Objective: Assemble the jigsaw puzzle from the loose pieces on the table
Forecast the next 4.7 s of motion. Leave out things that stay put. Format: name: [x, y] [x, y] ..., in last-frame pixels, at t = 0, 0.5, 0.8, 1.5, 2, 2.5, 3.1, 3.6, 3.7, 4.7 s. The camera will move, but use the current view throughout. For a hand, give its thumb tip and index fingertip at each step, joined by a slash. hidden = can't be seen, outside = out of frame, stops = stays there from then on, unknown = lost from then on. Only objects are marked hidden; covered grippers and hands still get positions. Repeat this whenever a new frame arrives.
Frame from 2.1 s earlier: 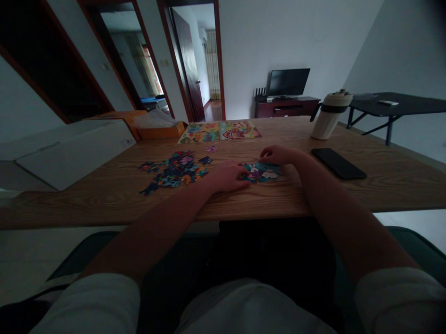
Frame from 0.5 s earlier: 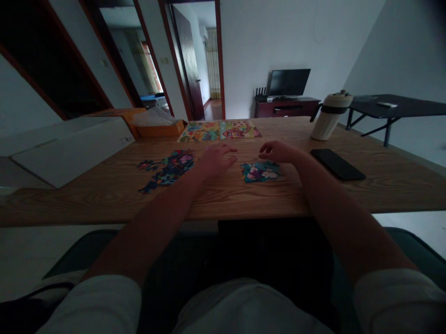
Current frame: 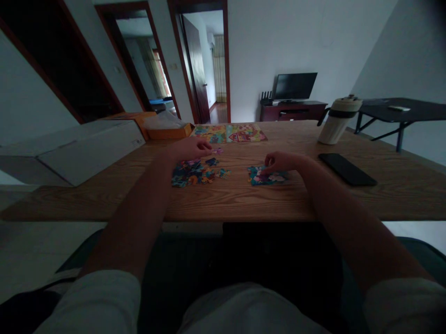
teal and orange puzzle piece: hidden hidden hidden [206, 169] [210, 160] [226, 166] [246, 173] stops
left hand: [214, 155]/[212, 153] [214, 177]/[214, 168] [205, 179]/[207, 172] [211, 180]/[213, 169] [215, 166]/[217, 163] unknown

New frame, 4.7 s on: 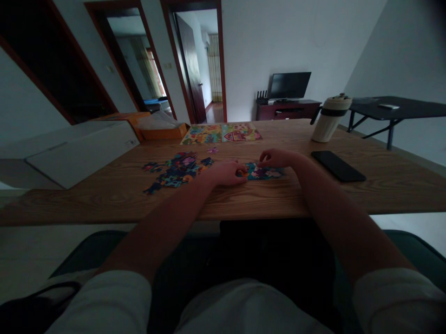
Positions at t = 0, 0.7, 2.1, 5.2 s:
left hand: [246, 180]/[246, 175] [235, 160]/[233, 162] [215, 153]/[215, 139] [186, 158]/[182, 153]
right hand: [257, 167]/[260, 164] [260, 169]/[262, 164] [259, 170]/[261, 164] [268, 154]/[270, 154]

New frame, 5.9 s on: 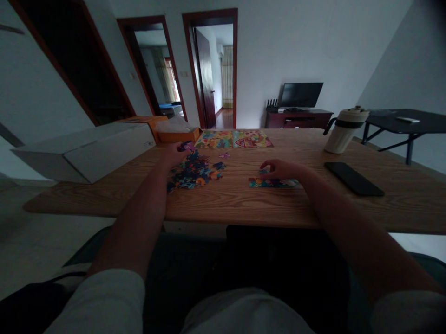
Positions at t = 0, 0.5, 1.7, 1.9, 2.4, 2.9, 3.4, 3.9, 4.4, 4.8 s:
pink and purple puzzle piece: [187, 147] [179, 145] [189, 149] [191, 149] [195, 154] [191, 154] [176, 145] hidden hidden hidden
left hand: [191, 152]/[189, 149] [182, 146]/[180, 146] unknown

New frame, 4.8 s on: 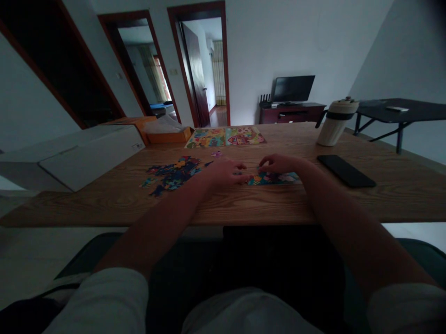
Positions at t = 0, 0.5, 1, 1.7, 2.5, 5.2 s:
red puzzle piece with a blue corner: [238, 172] [241, 176] [240, 176] [248, 173] [227, 177] [223, 185]
left hand: [250, 180]/[246, 169] [246, 184]/[251, 180] [245, 186]/[248, 180] [252, 174]/[255, 174] [231, 184]/[229, 183] [153, 191]/[163, 185]

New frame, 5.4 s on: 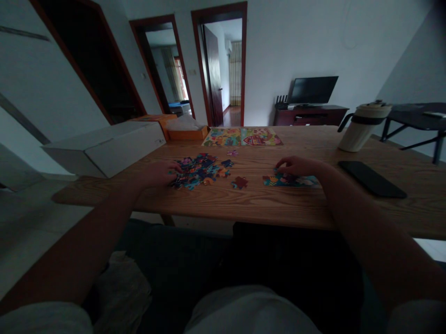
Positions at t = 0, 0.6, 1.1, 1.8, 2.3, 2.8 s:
dark red patterned puzzle piece: hidden [201, 162] [211, 156] [241, 150] [258, 172] [254, 174]
left hand: [179, 176]/[184, 174] [207, 169]/[205, 170] [211, 163]/[218, 157] [241, 162]/[244, 151] [259, 176]/[264, 173] [257, 181]/[260, 179]

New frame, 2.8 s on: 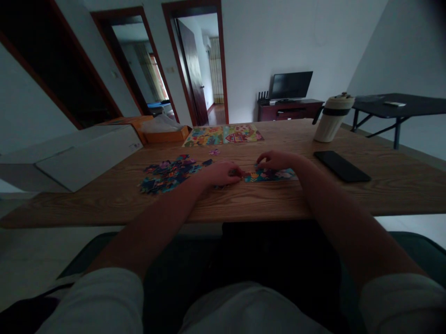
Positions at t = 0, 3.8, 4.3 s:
left hand: [240, 180]/[243, 177] [154, 195]/[158, 187] [151, 212]/[158, 206]

